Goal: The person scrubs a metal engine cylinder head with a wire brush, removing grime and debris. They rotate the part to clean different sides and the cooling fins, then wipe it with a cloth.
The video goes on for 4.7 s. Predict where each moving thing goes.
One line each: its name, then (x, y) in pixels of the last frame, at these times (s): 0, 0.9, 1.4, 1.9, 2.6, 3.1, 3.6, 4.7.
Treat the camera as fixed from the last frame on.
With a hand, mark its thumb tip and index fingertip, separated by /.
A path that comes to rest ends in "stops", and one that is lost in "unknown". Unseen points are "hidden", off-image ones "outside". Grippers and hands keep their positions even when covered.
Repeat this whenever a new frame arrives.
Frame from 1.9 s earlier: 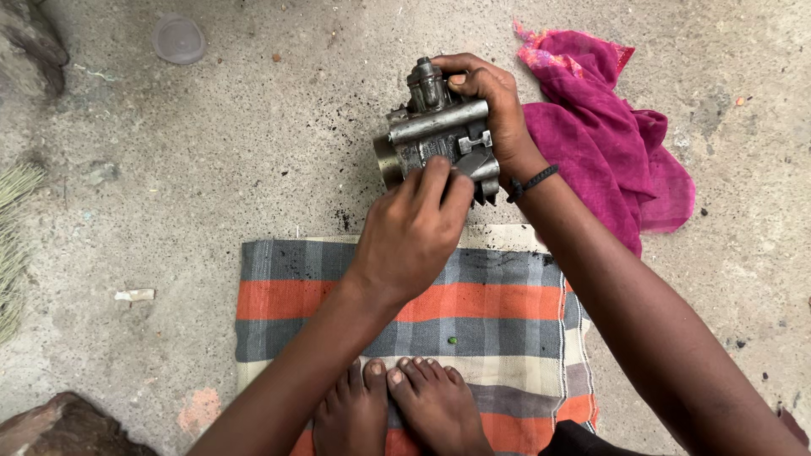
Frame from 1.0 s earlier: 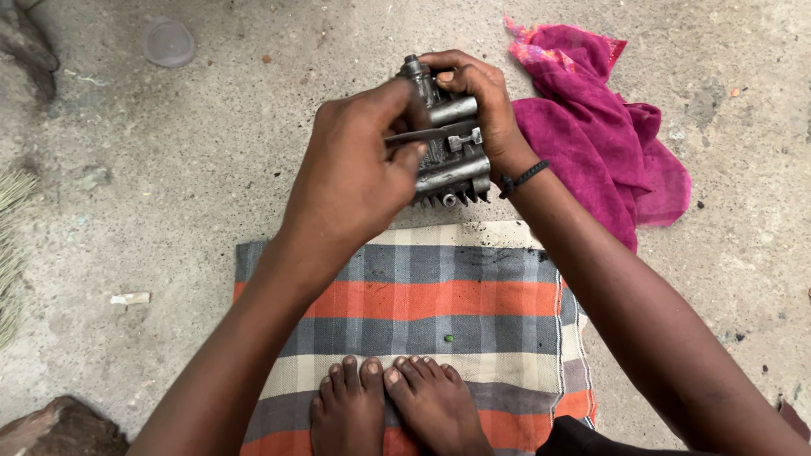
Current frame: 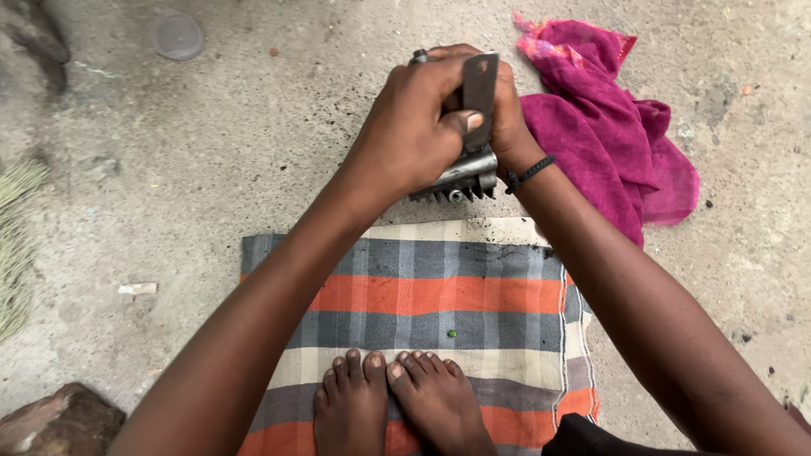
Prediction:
finned metal engine cylinder: (444, 146) (440, 136) (446, 140) (449, 144) (446, 137) (434, 133) (431, 132) (424, 122)
flat metal scraper blade: (478, 101) (485, 122) (496, 115) (488, 108) (488, 115) (472, 126) (420, 107) (487, 132)
left hand: (456, 116)/(476, 110) (473, 127)/(489, 121) (489, 131)/(492, 110) (492, 120)/(509, 95) (477, 133)/(482, 119) (445, 138)/(476, 134) (433, 119)/(436, 107) (462, 109)/(478, 111)

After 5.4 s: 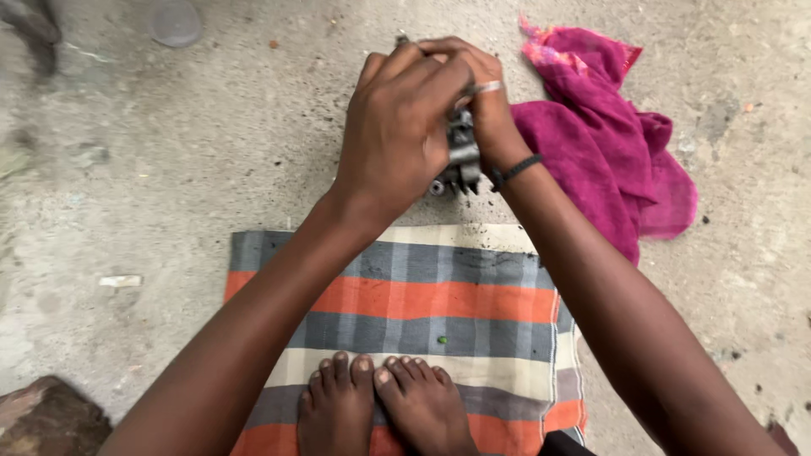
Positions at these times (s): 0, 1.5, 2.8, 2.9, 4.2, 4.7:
finned metal engine cylinder: (433, 133) (435, 141) (430, 114) (429, 119) (431, 124) (423, 120)
flat metal scraper blade: (473, 94) (322, 90) (319, 140) (319, 142) (361, 152) (338, 150)
left hand: (436, 97)/(457, 90) (341, 103)/(343, 94) (337, 145)/(333, 138) (337, 142)/(331, 135) (374, 153)/(378, 147) (351, 150)/(355, 149)
right hand: (389, 388)/(386, 371) (464, 79)/(434, 67) (468, 40)/(447, 39) (465, 41)/(444, 37) (433, 43)/(418, 40) (433, 38)/(420, 38)

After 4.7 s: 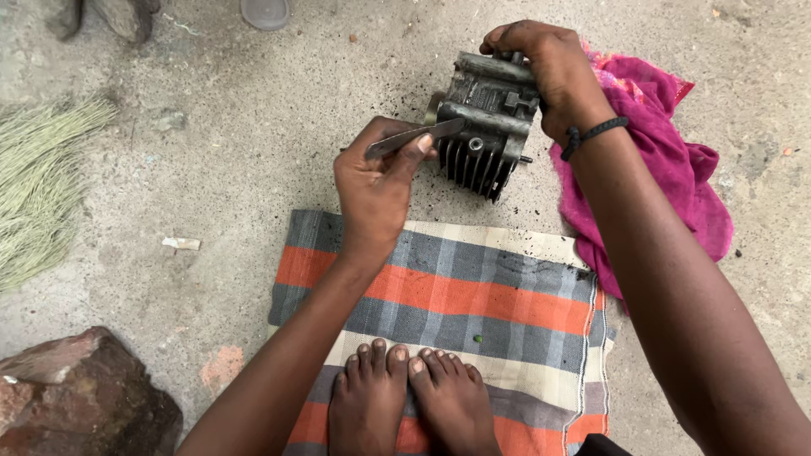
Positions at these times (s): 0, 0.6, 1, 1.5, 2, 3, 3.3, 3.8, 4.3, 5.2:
flat metal scraper blade: (414, 137) (459, 139) (434, 135) (429, 136) (426, 134) (404, 128) (401, 140) (427, 149) (439, 156) hidden
left hand: (427, 138)/(430, 138) (475, 143)/(481, 143) (453, 133)/(456, 138) (450, 137)/(453, 135) (441, 137)/(444, 135) (424, 134)/(420, 125) (402, 142)/(412, 126) (410, 154)/(407, 154) (416, 162)/(425, 165) (435, 171)/(441, 170)
right hand: (507, 45)/(492, 44) (506, 49)/(490, 46) (509, 48)/(492, 48) (507, 44)/(492, 44) (504, 46)/(489, 47) (501, 47)/(489, 50) (499, 50)/(488, 51) (498, 59)/(487, 60) (499, 54)/(489, 56) (496, 49)/(479, 42)

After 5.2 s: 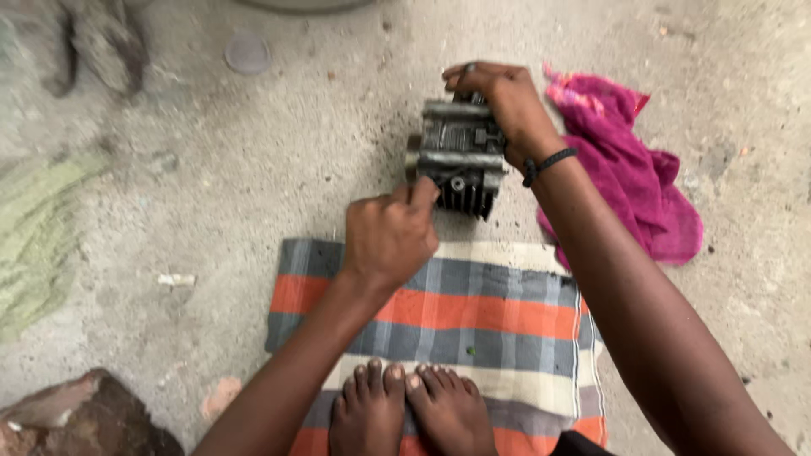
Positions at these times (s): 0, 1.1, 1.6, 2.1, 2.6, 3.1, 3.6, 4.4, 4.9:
flat metal scraper blade: hidden (418, 177) (429, 168) (437, 179) (413, 175) (400, 167) (432, 182) (414, 181) (444, 187)
left hand: (412, 197)/(419, 196) (412, 180)/(403, 189) (393, 176)/(402, 180) (408, 183)/(409, 189) (378, 177)/(389, 165) (385, 172)/(373, 177) (393, 196)/(397, 200) (373, 200)/(377, 193) (404, 182)/(402, 189)
right hand: (461, 80)/(444, 74) (465, 76)/(452, 72) (467, 86)/(453, 81) (465, 77)/(451, 82) (481, 52)/(475, 85) (486, 43)/(471, 88) (479, 55)/(468, 93) stops

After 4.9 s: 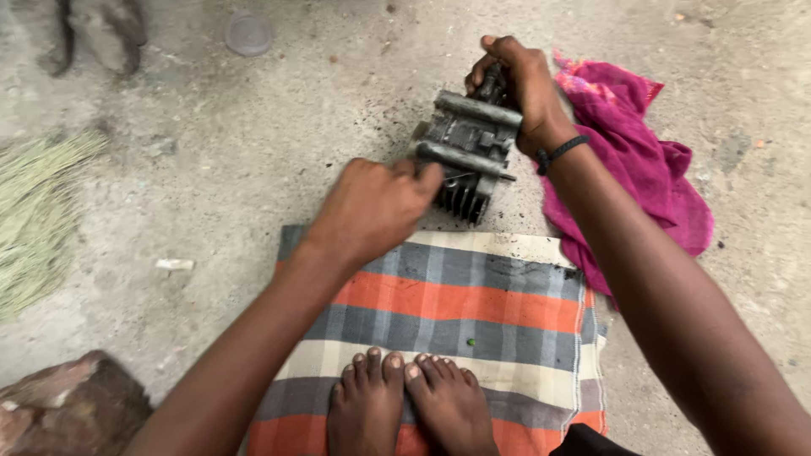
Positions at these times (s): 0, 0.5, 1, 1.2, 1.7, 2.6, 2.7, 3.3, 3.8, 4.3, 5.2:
finned metal engine cylinder: (466, 149) (463, 153) (465, 152) (468, 154) (465, 157) (467, 155) (464, 156) (465, 159) (467, 159) (475, 162) (479, 164)
flat metal scraper blade: (452, 179) (426, 171) (431, 168) (437, 173) (441, 174) (401, 177) (397, 169) (391, 170) (410, 157) (469, 157) (482, 151)
left hand: (411, 172)/(410, 180) (371, 174)/(380, 179) (363, 176)/(381, 177) (379, 181)/(392, 184) (386, 164)/(404, 165) (394, 192)/(393, 190) (400, 179)/(393, 188) (403, 177)/(400, 170) (428, 159)/(428, 162) (474, 168)/(476, 164) (478, 167)/(476, 166)
right hand: (487, 42)/(479, 79) (489, 44)/(483, 81) (487, 44)/(481, 80) (490, 46)/(481, 82) (485, 42)/(477, 77) (496, 43)/(488, 75) (495, 44)/(485, 76) (495, 48)/(483, 83) (496, 47)/(481, 87) (497, 52)/(485, 78) (498, 57)/(490, 73)

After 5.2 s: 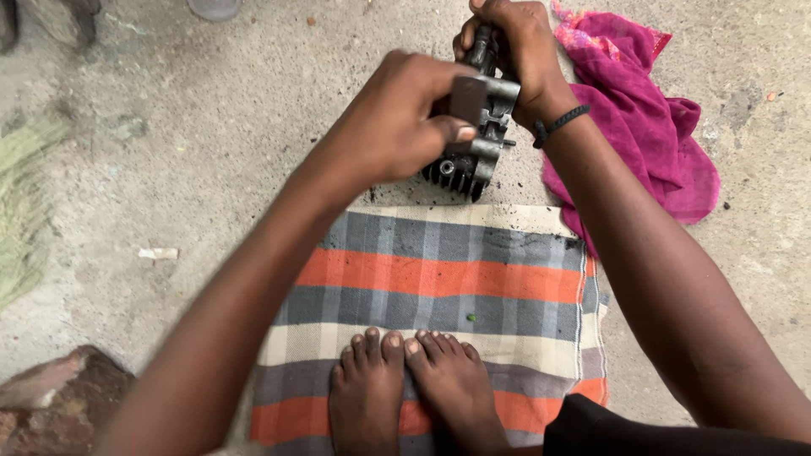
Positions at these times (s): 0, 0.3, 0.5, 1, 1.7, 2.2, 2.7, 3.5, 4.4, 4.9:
flat metal scraper blade: (466, 111) (474, 93) (457, 95) (446, 115) (371, 89) (344, 157) (350, 145) (315, 144) (386, 112) (362, 86)
left hand: (463, 130)/(460, 128) (472, 117)/(471, 97) (459, 116)/(455, 104) (455, 136)/(447, 132) (390, 108)/(378, 106) (356, 157)/(358, 155) (359, 141)/(355, 140) (331, 143)/(326, 135) (403, 120)/(399, 108) (385, 98)/(391, 98)
right hand: (482, 3)/(474, 23) (481, 5)/(473, 34) (474, 4)/(466, 37) (474, 4)/(467, 21) outside/(474, 42) outside/(473, 25) outside/(472, 23) outside/(478, 21) (486, 1)/(476, 29) outside/(484, 20)

